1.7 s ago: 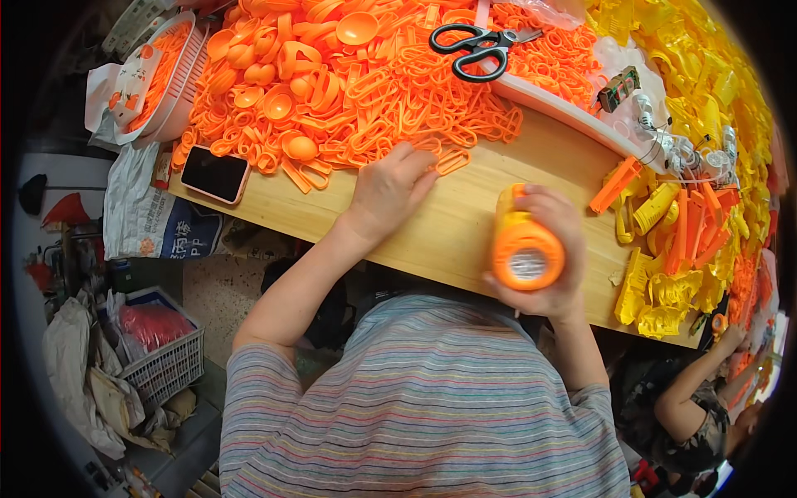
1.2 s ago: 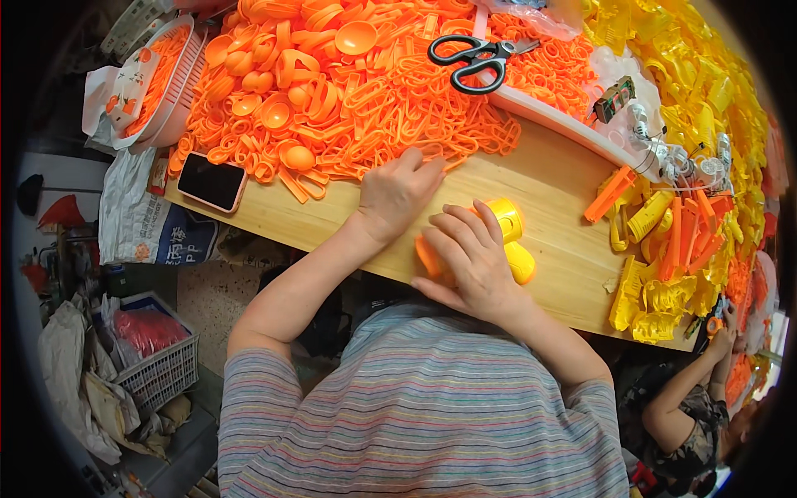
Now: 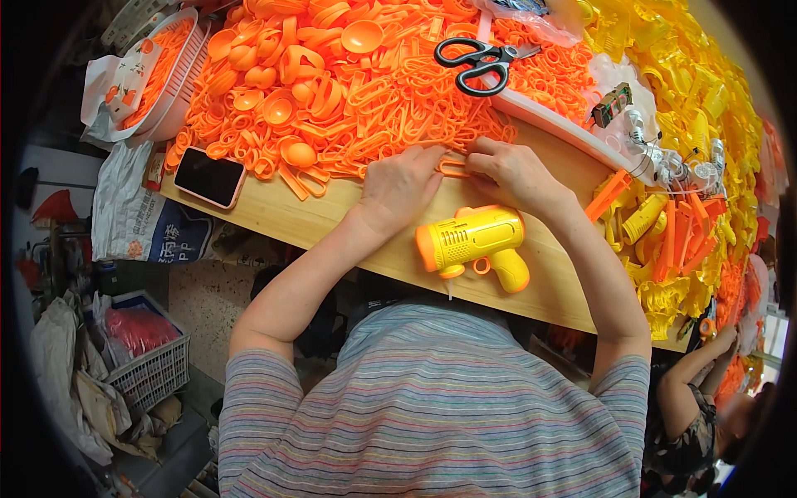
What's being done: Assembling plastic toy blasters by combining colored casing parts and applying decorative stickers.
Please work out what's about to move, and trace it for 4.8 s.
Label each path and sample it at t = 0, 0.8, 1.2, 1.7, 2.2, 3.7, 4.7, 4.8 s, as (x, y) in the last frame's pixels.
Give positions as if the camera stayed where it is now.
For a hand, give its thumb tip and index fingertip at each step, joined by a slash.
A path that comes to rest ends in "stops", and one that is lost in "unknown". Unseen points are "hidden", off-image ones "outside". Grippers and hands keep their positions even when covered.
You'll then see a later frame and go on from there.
orange oval plastic frame: (453, 167) (450, 160) (441, 176) (436, 178) (439, 184) (429, 141) (506, 202) (507, 203)
blue printed sticker label: hidden hidden hidden hidden hidden (523, 62) (505, 202) (505, 203)
right hand: (478, 181)/(479, 171) (480, 173)/(476, 162) (526, 66)/(526, 53) (550, 4)/(551, 5) (533, 11)/(533, 12) (548, 79)/(541, 67) (528, 214)/(522, 192) (529, 215)/(522, 192)

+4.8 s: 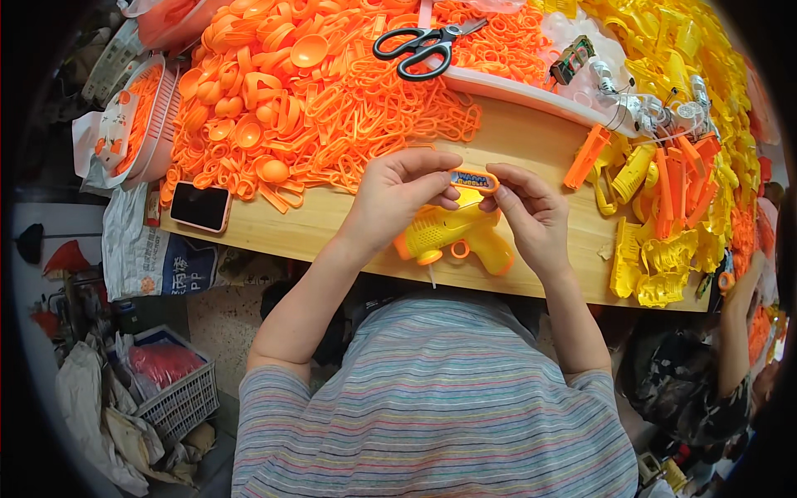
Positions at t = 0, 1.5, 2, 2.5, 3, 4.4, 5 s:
assembled yellow and orange toy blaster: (451, 229) (475, 222) (474, 224) (452, 219) (339, 283) hidden hidden
orange oval plastic frame: (473, 181) (476, 210) (470, 213) (462, 214) (333, 265) hidden hidden
blue printed sticker label: (472, 181) (476, 210) (468, 213) (463, 214) (332, 264) hidden hidden
orange battery compartment: (587, 157) (587, 157) (587, 157) (587, 157) (587, 157) (583, 157) (549, 153)
left hand: (445, 175)/(456, 159) (464, 222)/(474, 204) (455, 221)/(467, 202) (451, 219)/(451, 184) (325, 300)/(334, 251) (518, 164)/(520, 136) (577, 142)/(572, 135)
right hand: (498, 188)/(488, 167) (500, 201)/(492, 182) (481, 205)/(481, 194) (482, 206)/(480, 197) (524, 197)/(516, 187) (576, 156)/(613, 143) (592, 87)/(598, 76)

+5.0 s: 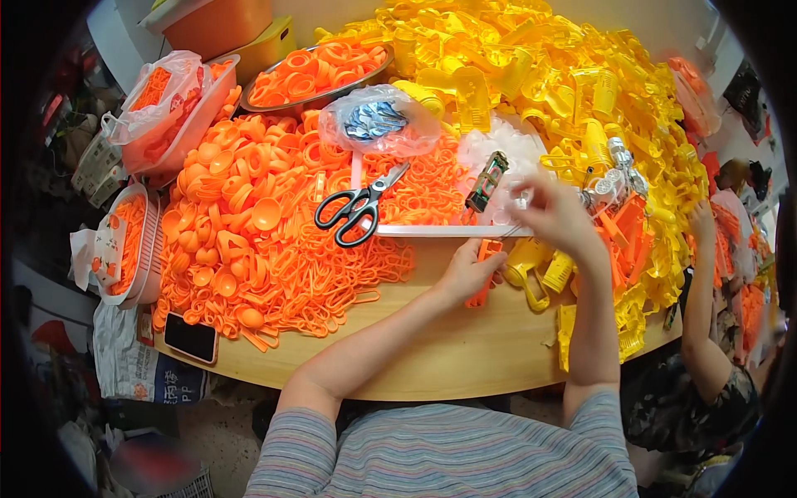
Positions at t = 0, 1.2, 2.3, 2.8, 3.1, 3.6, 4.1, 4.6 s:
orange battery compartment: (484, 270) (502, 211) (373, 341) (393, 345) (402, 351) (416, 360) (396, 384) hidden
white wired motor unit: hidden hidden (469, 336) (476, 351) (484, 340) (483, 343) (477, 349) hidden
yellow blaster casing half: hidden (491, 335) (409, 322) stops
left hand: (507, 254)/(503, 247) (545, 169)/(546, 177) (421, 327)/(417, 316) (413, 354)/(405, 343) (436, 363)/(435, 366) (438, 363)/(433, 362) (446, 352)/(452, 343) (419, 314)/(416, 303)
right hand: (510, 205)/(516, 190) (519, 351)/(523, 359) (451, 337)/(464, 314) (451, 353)/(465, 341) (510, 316)/(481, 324) (509, 309)/(479, 326) (494, 318)/(468, 334) (395, 289)/(402, 288)

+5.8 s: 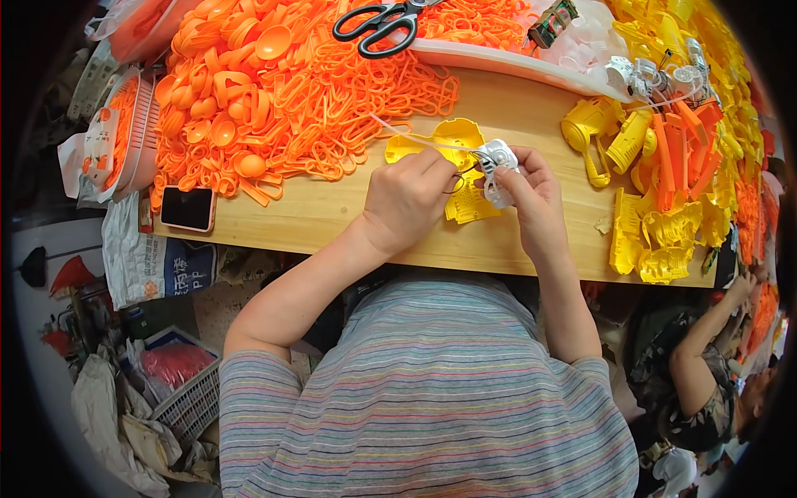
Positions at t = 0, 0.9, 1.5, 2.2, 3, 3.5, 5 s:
white wired motor unit: (498, 169) (508, 158) (438, 121) (433, 109) (488, 136) (475, 154) (466, 173)
yellow blaster casing half: (456, 162) (477, 177) (481, 176) (502, 164) (485, 219) (492, 193) (484, 178)
left hand: (450, 177)/(449, 170) (469, 185)/(478, 143) (452, 143)/(434, 119) (458, 138)/(439, 111) (484, 161)/(476, 113) (468, 175)/(468, 132) (461, 193)/(464, 149)
right hand: (499, 167)/(495, 151) (500, 167)/(518, 138) (466, 219)/(524, 157) (480, 187)/(533, 161) (471, 194)/(505, 137) (476, 188)/(521, 135) (429, 193)/(492, 146)

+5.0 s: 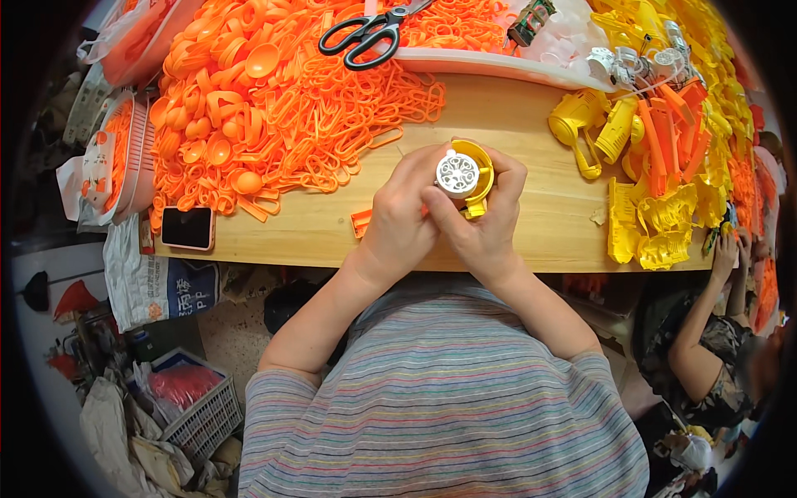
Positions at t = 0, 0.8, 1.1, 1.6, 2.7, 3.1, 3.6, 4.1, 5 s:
orange battery compartment: (369, 222) (369, 222) (369, 222) (369, 222) (369, 222) (369, 222) (369, 222) (361, 184) (433, 160)
white wired motor unit: (457, 174) (511, 170) (483, 167) stops
yellow blaster casing half: (474, 178) (481, 189) (470, 179) (442, 159) (429, 171) (433, 169) (455, 160) stops
left hand: (453, 195)/(453, 151) (492, 179)/(516, 121) (467, 172)/(474, 142) (452, 195)/(458, 179) (470, 226)/(467, 222) (474, 232)/(474, 222) (452, 165)/(445, 163) (453, 169)/(443, 151) (437, 167)/(428, 137)
right hand: (422, 196)/(480, 146) (511, 180)/(537, 149) (493, 185)/(496, 166) (477, 181)/(481, 169) (473, 180)/(482, 171) (473, 183)/(488, 170) stops

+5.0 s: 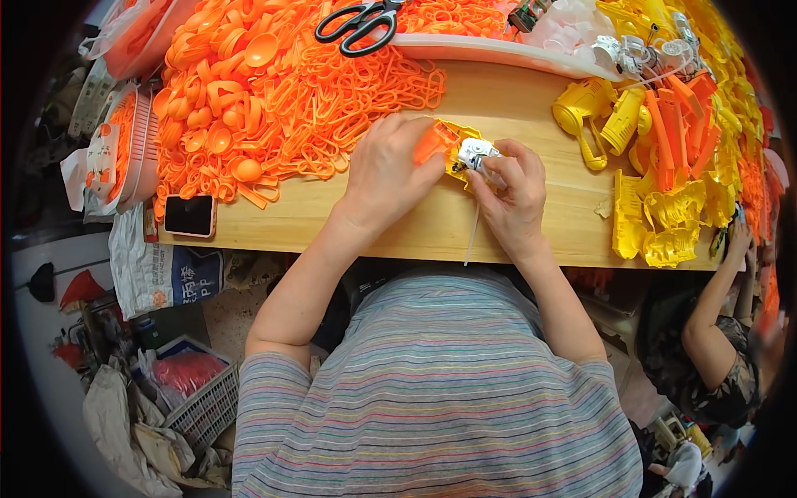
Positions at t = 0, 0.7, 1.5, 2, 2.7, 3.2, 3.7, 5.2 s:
white wired motor unit: (478, 156) (471, 143) (469, 139) (469, 143) (468, 137) (470, 138) (467, 138) (473, 132)
yellow blaster casing half: (453, 148) (448, 140) (430, 139) (430, 143) (436, 131) (434, 131) (432, 131) (438, 158)
small orange ring trigger: hidden hidden hidden (447, 6) hidden hidden (450, 163) (466, 176)
green and black battery pack: (529, 11) (529, 11) (529, 11) (529, 11) (529, 11) (529, 11) (529, 11) outside
left hand: (437, 155)/(428, 124) (433, 153)/(426, 117) (480, 14)/(477, 5) (453, 5)/(453, 4) (432, 172)/(432, 160) (439, 183)/(443, 172) (441, 183)/(443, 173) outside
right hand: (477, 174)/(491, 161) (472, 162)/(485, 148) (469, 158)/(481, 143) (470, 162)/(481, 148) (470, 156)/(482, 141) (471, 156)/(483, 140) (471, 157)/(481, 142) (471, 186)/(479, 175)

